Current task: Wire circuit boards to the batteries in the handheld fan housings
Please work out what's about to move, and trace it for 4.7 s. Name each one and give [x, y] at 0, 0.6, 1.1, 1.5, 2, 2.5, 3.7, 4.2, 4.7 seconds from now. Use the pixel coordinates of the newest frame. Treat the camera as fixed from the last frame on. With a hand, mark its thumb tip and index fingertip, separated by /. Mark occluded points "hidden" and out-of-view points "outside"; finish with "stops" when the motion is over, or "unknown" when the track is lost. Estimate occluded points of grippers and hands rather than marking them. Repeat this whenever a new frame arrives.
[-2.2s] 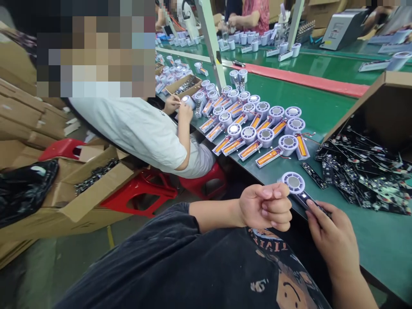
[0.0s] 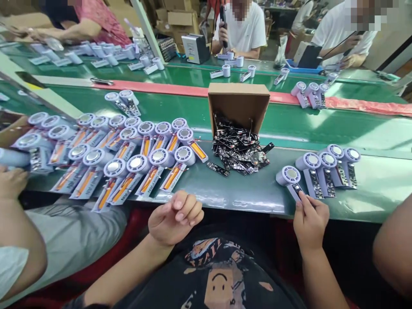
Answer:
lavender handheld fan with circuit board: [293, 184] [288, 167] [288, 169] [277, 170] [258, 172] stops
lavender fan housing with orange battery: [178, 167] [178, 167] [178, 167] [179, 164] [194, 186] [221, 193] [210, 189] [216, 190] [217, 191]
black circuit board: [219, 170] [219, 170] [219, 170] [219, 170] [224, 170] [238, 185] [203, 198] [194, 198] [202, 207]
left hand: [172, 205]/[174, 214] [191, 205]/[176, 220] [186, 212]/[178, 226] [177, 188]/[176, 171] [201, 204]/[208, 193] [212, 193]/[221, 181] [215, 205]/[210, 200] [206, 196]/[206, 198] [206, 208]/[209, 207]
right hand: [298, 203]/[299, 189] [293, 185]/[292, 175] [293, 183]/[295, 172] unknown

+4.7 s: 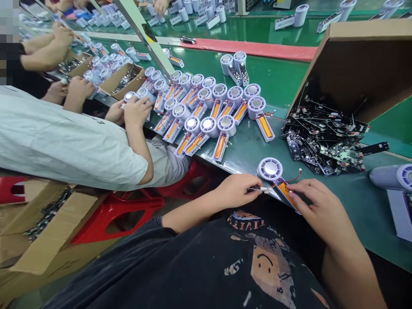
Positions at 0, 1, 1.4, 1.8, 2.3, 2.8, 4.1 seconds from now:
lavender fan housing with orange battery: [277, 180] [275, 177] [275, 171] stops
black circuit board: [256, 189] [264, 178] [262, 164] [263, 165] [251, 175] [259, 175] [260, 178]
left hand: [259, 192]/[262, 191] [271, 181]/[271, 180] [270, 169]/[266, 172] [272, 168]/[267, 172] [257, 174]/[255, 174] [256, 176]/[268, 170] [263, 179]/[268, 167]
right hand: [292, 191]/[285, 189] [275, 178]/[272, 176] [271, 171]/[268, 169] [274, 170]/[272, 170] [269, 171]/[267, 172] [268, 173]/[268, 176] [287, 168]/[283, 165]

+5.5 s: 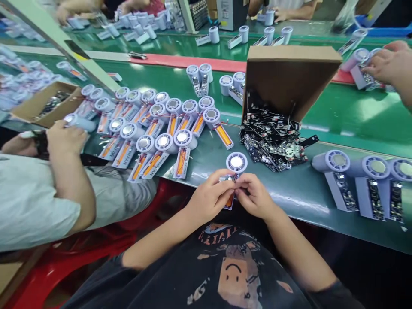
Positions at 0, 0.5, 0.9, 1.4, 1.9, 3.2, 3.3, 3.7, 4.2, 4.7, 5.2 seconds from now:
left hand: [229, 189]/[236, 188] [229, 184]/[231, 185] [233, 184]/[232, 177] [231, 183]/[233, 176] [231, 187]/[236, 181] [232, 185]/[232, 189] [231, 183]/[231, 188] [231, 184]/[233, 177] [230, 184]/[242, 179] [235, 184]/[237, 183] [235, 180]/[235, 183]
right hand: [237, 189]/[234, 183] [235, 185]/[231, 184] [239, 178]/[237, 179] [237, 178]/[238, 182] [237, 180]/[237, 182] [235, 184]/[235, 186] [233, 186]/[233, 184] [240, 180]/[237, 179] stops

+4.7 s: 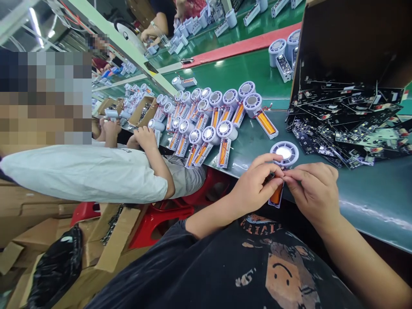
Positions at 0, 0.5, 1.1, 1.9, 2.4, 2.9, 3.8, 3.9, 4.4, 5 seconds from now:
black circuit board: [278, 171] [279, 171] [276, 175] [276, 173] hidden hidden [303, 198] [299, 201] [303, 205] [303, 199]
left hand: [281, 180]/[284, 179] [281, 175]/[281, 178] [281, 179]/[290, 172] [279, 176]/[287, 171] [278, 179]/[287, 173] [278, 181]/[287, 176] [284, 184]/[293, 166] [289, 188]/[298, 170] [286, 186]/[286, 179] [282, 178]/[288, 176]
right hand: [284, 176]/[283, 176] [285, 174]/[285, 176] [291, 173]/[290, 178] [288, 173]/[285, 174] [287, 173]/[285, 174] [286, 173]/[287, 174] [299, 191]/[291, 196] [294, 195]/[290, 202] [299, 197]/[285, 198] [296, 195]/[299, 205]

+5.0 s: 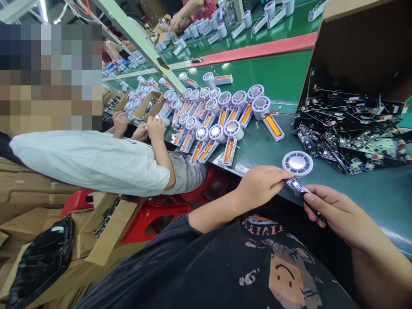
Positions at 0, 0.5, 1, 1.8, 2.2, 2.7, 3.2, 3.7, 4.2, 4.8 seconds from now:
lavender fan housing with orange battery: [292, 170] [289, 170] [289, 174] [293, 176] [287, 175] [289, 175] [292, 174] [296, 175] [296, 176] [303, 180]
black circuit board: [306, 199] [305, 199] [305, 203] [302, 195] [309, 198] [300, 188] [310, 185] [316, 189] [311, 187] [316, 187]
left hand: [286, 179]/[292, 177] [286, 180]/[289, 174] [287, 177]/[315, 163] [289, 173]/[301, 153] [280, 182]/[295, 171] [283, 182]/[289, 178] [287, 170]/[296, 163] [289, 178]/[292, 145] [289, 182]/[289, 157] [298, 183]/[299, 179]
right hand: [301, 194]/[301, 205] [299, 186]/[300, 195] [296, 195]/[301, 199] [296, 184]/[308, 174] [302, 193]/[303, 182] [297, 189]/[293, 179] [304, 187]/[306, 182] [305, 188]/[306, 181] [307, 186]/[306, 180] [311, 189]/[310, 176]

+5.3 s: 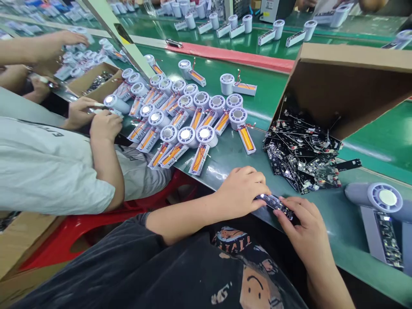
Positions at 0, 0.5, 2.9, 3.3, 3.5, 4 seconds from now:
lavender fan housing with orange battery: [266, 199] [263, 194] hidden [376, 211] stops
black circuit board: [277, 206] [274, 202] hidden [388, 236] stops
lavender fan housing with orange battery: [242, 129] [242, 129] [244, 127] [261, 188] [262, 194] [259, 197]
black circuit board: hidden hidden hidden hidden [309, 187] [323, 189]
left hand: [266, 202]/[268, 195] [266, 200]/[267, 195] [246, 145]/[257, 142] [269, 209]/[281, 208] [265, 211]/[279, 205] [249, 205]/[265, 199]
right hand: [275, 209]/[276, 200] [271, 207]/[265, 199] unknown

